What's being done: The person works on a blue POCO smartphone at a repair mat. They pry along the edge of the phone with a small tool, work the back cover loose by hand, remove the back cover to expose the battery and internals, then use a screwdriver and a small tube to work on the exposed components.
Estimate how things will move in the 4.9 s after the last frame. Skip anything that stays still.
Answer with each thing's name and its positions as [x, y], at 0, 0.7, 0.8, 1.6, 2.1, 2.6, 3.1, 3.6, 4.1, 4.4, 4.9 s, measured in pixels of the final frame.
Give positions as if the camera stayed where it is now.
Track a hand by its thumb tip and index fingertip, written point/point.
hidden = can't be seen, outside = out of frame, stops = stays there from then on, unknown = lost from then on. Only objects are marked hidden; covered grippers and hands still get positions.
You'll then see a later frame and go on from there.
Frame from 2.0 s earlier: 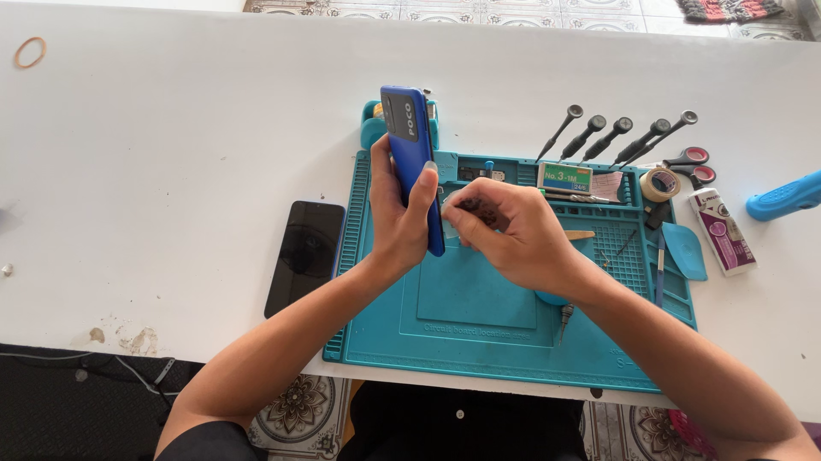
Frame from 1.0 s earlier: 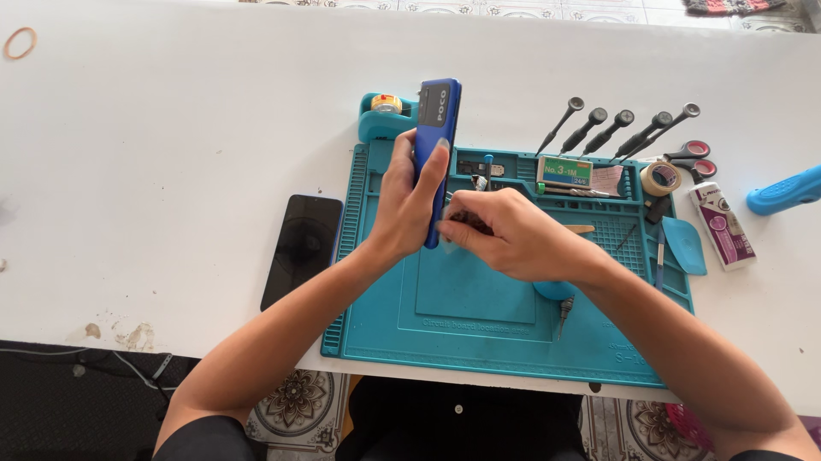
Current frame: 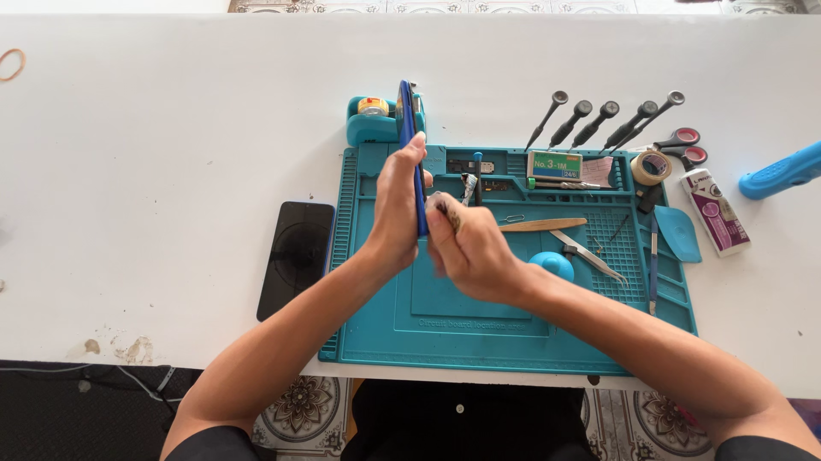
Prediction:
POCO smartphone body: [416, 159] [422, 178] [423, 180] [423, 178] [422, 186] [419, 172] [396, 147] [373, 167] [389, 183] [380, 170] [403, 153]
blue phone back cover: [413, 159] [419, 177] [420, 180] [419, 177] [418, 186] [415, 172] [388, 150] [370, 167] [386, 183] [378, 170] [401, 153]
small patterned plastic pry card: [444, 210] [438, 237] [434, 243] [440, 236] [436, 237] [432, 233] [436, 225] [453, 185] [457, 189] [455, 189] [447, 189]
left hand: [414, 142]/[424, 159] [417, 150]/[436, 185] [420, 152]/[438, 189] [417, 138]/[440, 180] [411, 150]/[441, 192] [414, 140]/[437, 177] [408, 153]/[417, 141] [409, 186]/[399, 128] [400, 183]/[413, 157] [389, 166]/[410, 148] [404, 131]/[442, 136]
right hand: [432, 215]/[427, 233] [425, 224]/[441, 238] [422, 223]/[443, 242] [435, 234]/[446, 239] [425, 228]/[441, 234] [423, 230]/[446, 237] [433, 233]/[452, 224] [456, 180]/[450, 208] [453, 189]/[452, 212] [451, 193]/[452, 205] [445, 196]/[442, 191]

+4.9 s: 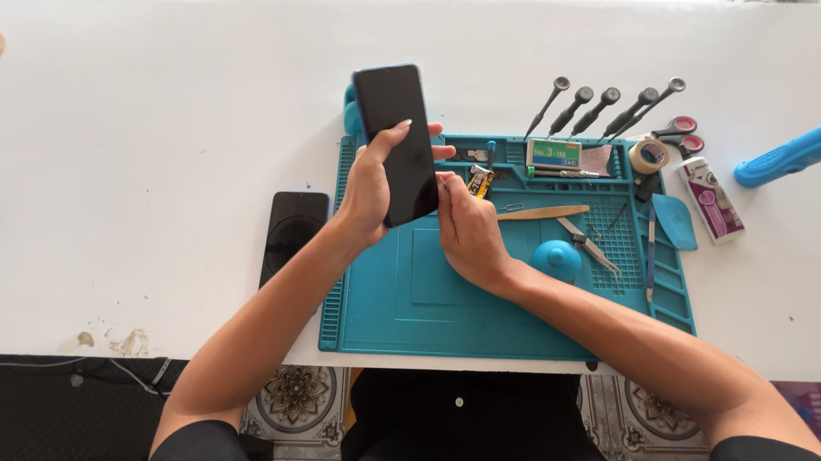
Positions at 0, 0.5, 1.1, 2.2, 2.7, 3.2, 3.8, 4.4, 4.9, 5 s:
POCO smartphone body: [398, 145] [398, 137] [400, 151] [404, 146] [374, 133] [377, 142] [375, 138] [386, 154] [395, 185] [395, 184]
blue phone back cover: [395, 145] [398, 137] [400, 151] [404, 146] [374, 133] [377, 139] [374, 136] [387, 143] [395, 178] [395, 177]
small patterned plastic pry card: [441, 182] [451, 202] [441, 215] [463, 190] [461, 184] [455, 195] [450, 195] [473, 178] [480, 171] [480, 174]
left hand: [398, 123]/[436, 128] [386, 100]/[403, 111] [412, 122]/[413, 127] [442, 140]/[407, 121] [399, 116]/[374, 107] [415, 138]/[379, 114] [414, 134]/[376, 114] [437, 176]/[421, 145] [449, 185]/[438, 160] [447, 187]/[436, 160]
right hand: [439, 188]/[436, 184] [438, 194]/[457, 215] [442, 212]/[454, 216] [454, 190]/[472, 205] [448, 190]/[451, 181] [452, 202]/[461, 204] [448, 205]/[459, 207] [485, 183]/[479, 162] [481, 180]/[475, 153] [482, 176]/[482, 155]

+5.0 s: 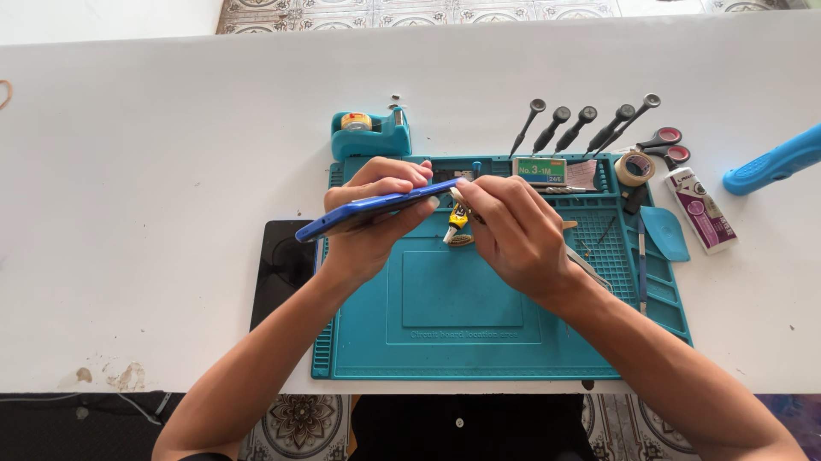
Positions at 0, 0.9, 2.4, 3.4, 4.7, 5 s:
POCO smartphone body: [378, 213] [375, 215] [398, 234] [421, 254] [427, 257] [427, 259]
blue phone back cover: [378, 206] [372, 210] [394, 230] [413, 253] [420, 256] [420, 258]
small patterned plastic pry card: [462, 199] [469, 192] [470, 206] [482, 253] [485, 271] [483, 278]
left hand: [430, 213]/[417, 188] [424, 207]/[411, 189] [449, 216]/[436, 195] [465, 244]/[444, 222] stops
right hand: [465, 200]/[462, 180] [479, 198]/[468, 177] [478, 204]/[467, 181] [466, 231]/[464, 212] [457, 245]/[462, 231] [452, 247]/[460, 236]

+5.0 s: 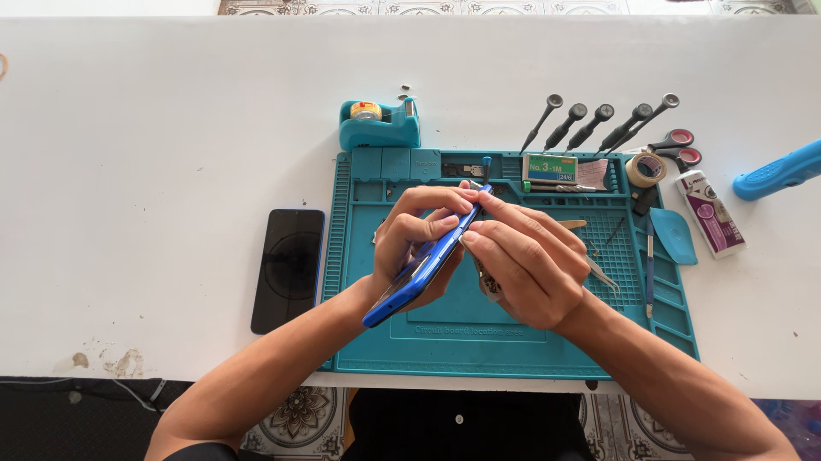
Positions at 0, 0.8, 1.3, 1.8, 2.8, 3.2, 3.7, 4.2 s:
POCO smartphone body: [431, 257] [434, 257] [434, 254] [427, 254] [431, 255] [433, 257] [433, 254] [435, 241]
small patterned plastic pry card: [488, 278] [487, 285] [488, 281] [496, 265] [495, 269] [503, 271] [495, 261] [486, 261]
left hand: [473, 241]/[452, 227] [481, 248]/[457, 226] [476, 241]/[455, 226] [472, 238]/[450, 224] [475, 241]/[454, 224] [480, 243]/[465, 225] [483, 251]/[472, 218] [479, 248]/[463, 207]
right hand: [456, 246]/[466, 236] [461, 253]/[468, 240] [462, 250]/[468, 240] [474, 236]/[476, 230] [465, 241]/[473, 226] [472, 241]/[478, 227] [474, 236]/[478, 220] [472, 242]/[472, 220]

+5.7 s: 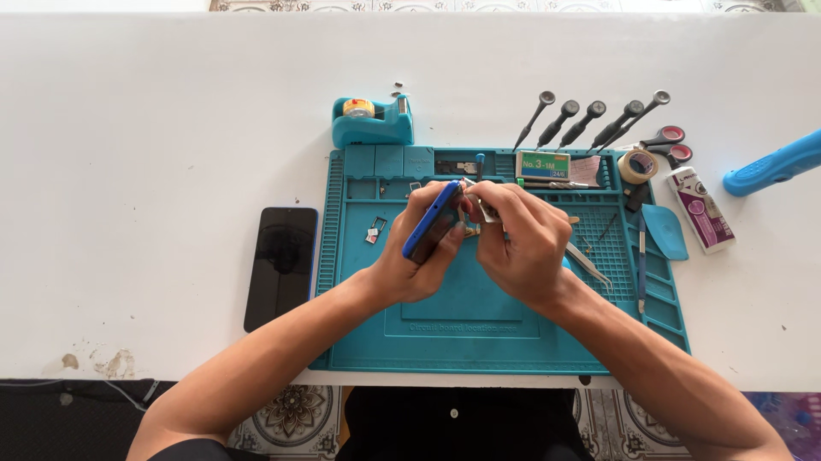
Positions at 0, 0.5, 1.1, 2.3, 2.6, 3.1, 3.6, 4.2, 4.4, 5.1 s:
POCO smartphone body: [436, 224] [429, 206] [426, 219] [422, 205] [428, 211] [442, 202] [448, 202] [438, 205] [461, 214] [456, 229]
blue phone back cover: [430, 220] [429, 203] [427, 218] [421, 201] [426, 203] [439, 196] [444, 195] [434, 204] [456, 215] [452, 229]
small patterned plastic pry card: [484, 205] [497, 193] [502, 165] [474, 187] [471, 188] [479, 181] [475, 186] [469, 179] [490, 172] [487, 199]
left hand: [458, 229]/[459, 192] [448, 192]/[441, 172] [435, 181]/[435, 171] [444, 194]/[443, 186] [455, 204]/[453, 178] [470, 203]/[467, 176] [478, 201]/[474, 179] [454, 249]/[456, 165] [464, 246]/[463, 172] [464, 248]/[466, 192]
right hand: [486, 196]/[476, 188] [475, 184]/[473, 173] [489, 174]/[488, 141] [460, 191]/[467, 185] [465, 188]/[472, 182] [480, 167]/[481, 158] [478, 181]/[474, 153] [515, 155]/[505, 124] [485, 179]/[490, 221] [472, 208]/[489, 258]

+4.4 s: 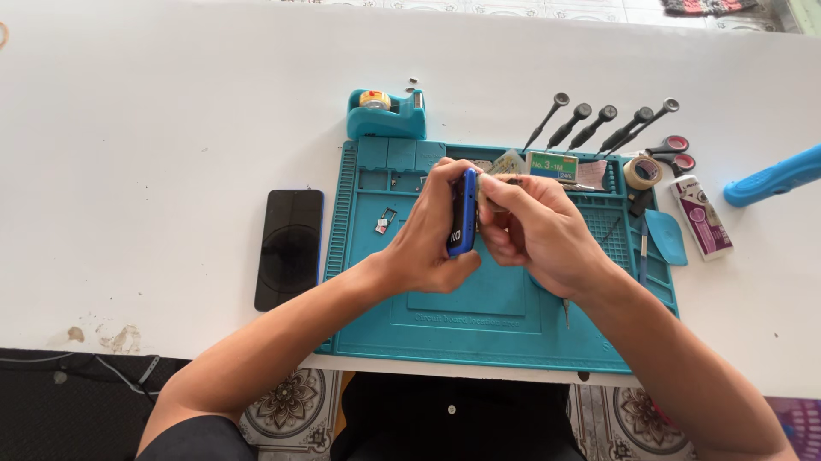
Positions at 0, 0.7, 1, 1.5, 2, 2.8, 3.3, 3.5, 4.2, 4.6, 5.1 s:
POCO smartphone body: [467, 213] [461, 226] [469, 218] [479, 198] [461, 192] [456, 194] [470, 192] [477, 192] [490, 182] [489, 185] [482, 221]
blue phone back cover: [462, 213] [458, 226] [465, 218] [475, 198] [457, 192] [452, 194] [465, 189] [456, 189] [427, 171] [438, 189] [437, 222]
small patterned plastic pry card: [503, 170] [499, 196] [509, 192] [448, 285] [506, 180] [493, 223] [493, 223] [493, 223] [493, 223] [493, 223] hidden
left hand: [468, 244]/[471, 171] [468, 246]/[473, 191] [474, 242]/[480, 176] [479, 218]/[482, 156] [471, 228]/[464, 150] [446, 205]/[458, 142] [468, 217]/[466, 138] [465, 204]/[457, 134] [398, 138]/[434, 106] [445, 171]/[455, 126] [431, 152]/[474, 164]
right hand: [492, 179]/[495, 221] [479, 207]/[493, 256] [490, 202]/[496, 246] [434, 280]/[456, 299] [492, 197]/[493, 234] [463, 222]/[454, 176] [472, 218]/[472, 187] [464, 192]/[477, 155] [505, 155]/[507, 145] [501, 160]/[505, 146] [489, 174]/[504, 155]

